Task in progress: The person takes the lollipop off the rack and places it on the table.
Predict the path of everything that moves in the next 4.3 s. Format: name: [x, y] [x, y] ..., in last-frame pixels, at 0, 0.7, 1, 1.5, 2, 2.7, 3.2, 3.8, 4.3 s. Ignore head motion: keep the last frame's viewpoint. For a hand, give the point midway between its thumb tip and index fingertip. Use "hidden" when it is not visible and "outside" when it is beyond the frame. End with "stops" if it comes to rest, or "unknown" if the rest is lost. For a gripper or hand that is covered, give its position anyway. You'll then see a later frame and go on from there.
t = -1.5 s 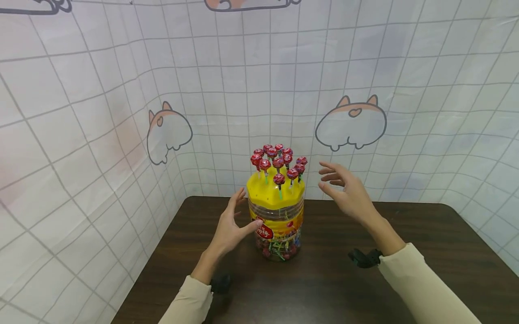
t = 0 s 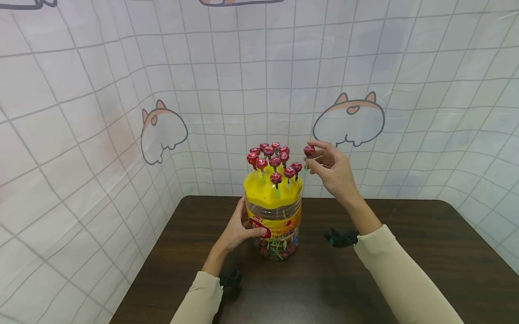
red lollipop with green stick: [309, 153] [331, 186] [335, 193] [337, 200] [334, 210] [326, 216] [323, 217] [322, 217] [319, 219]
right hand: [304, 152] [325, 182] [329, 189] [331, 196] [328, 205] [322, 212] [318, 213] stops

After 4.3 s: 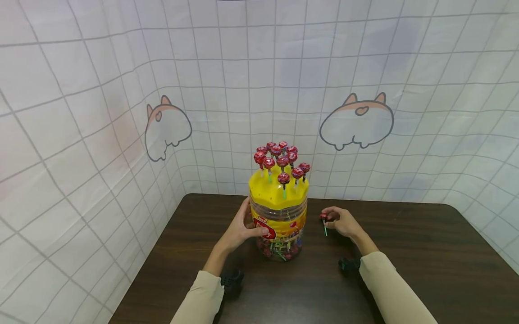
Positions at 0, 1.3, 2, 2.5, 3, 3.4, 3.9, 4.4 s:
red lollipop with yellow stick: [304, 170] [304, 170] [304, 170] [307, 163] [319, 158] [335, 165] [342, 182] [340, 196]
right hand: [321, 216] [320, 184] [301, 168] [303, 161] [314, 156] [328, 163] [335, 178] [334, 192]

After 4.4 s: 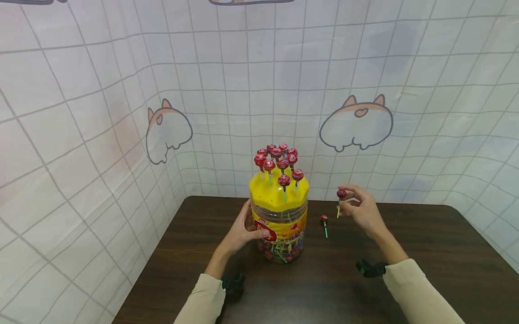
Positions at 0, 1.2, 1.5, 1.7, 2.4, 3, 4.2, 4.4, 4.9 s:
red lollipop with yellow stick: [341, 197] [334, 216] [333, 218] [334, 218] [334, 220] stops
right hand: [334, 194] [329, 213] [328, 215] [328, 215] [328, 217] [328, 219] [300, 178] [296, 177] [295, 176]

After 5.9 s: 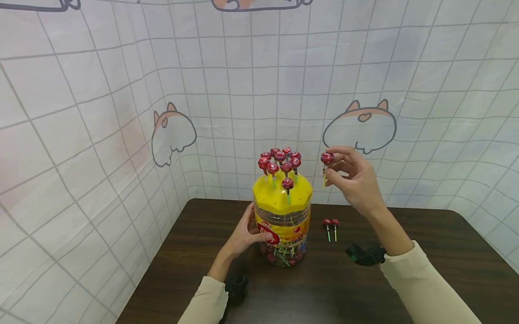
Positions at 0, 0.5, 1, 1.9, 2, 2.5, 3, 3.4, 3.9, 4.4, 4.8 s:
red lollipop with yellow stick: [327, 163] [340, 178] [345, 197] [344, 216] [344, 216] [343, 222] [343, 223] [344, 224] [342, 225] stops
right hand: [322, 162] [334, 177] [339, 193] [339, 212] [339, 213] [337, 218] [338, 220] [339, 220] [339, 223] [339, 222] [332, 201]

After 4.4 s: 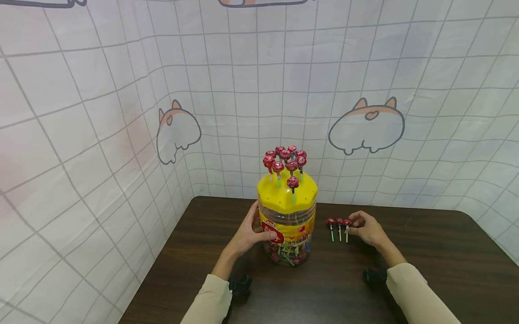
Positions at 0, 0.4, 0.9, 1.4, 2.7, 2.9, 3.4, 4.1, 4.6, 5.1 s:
red lollipop with green stick: [293, 185] [293, 185] [293, 185] [293, 185] [345, 186] [351, 192] [358, 202] [357, 220] [357, 228] [356, 229]
right hand: [344, 221] [338, 200] [312, 185] [294, 183] [339, 182] [345, 188] [351, 196] [352, 215] [350, 224] [350, 225]

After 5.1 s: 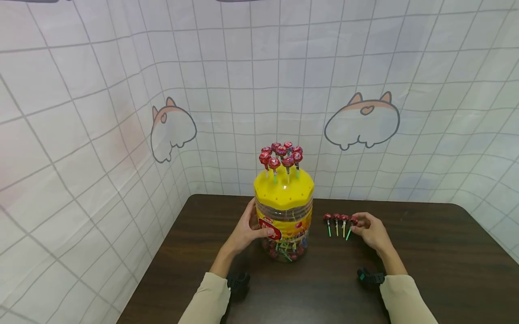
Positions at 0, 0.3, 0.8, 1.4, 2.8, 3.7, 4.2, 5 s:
red lollipop with green stick: [297, 158] [297, 158] [297, 158] [297, 158] [299, 156] [346, 169] [356, 197] [361, 220]
right hand: [347, 220] [347, 221] [346, 222] [348, 209] [296, 154] [340, 168] [349, 193] [354, 215]

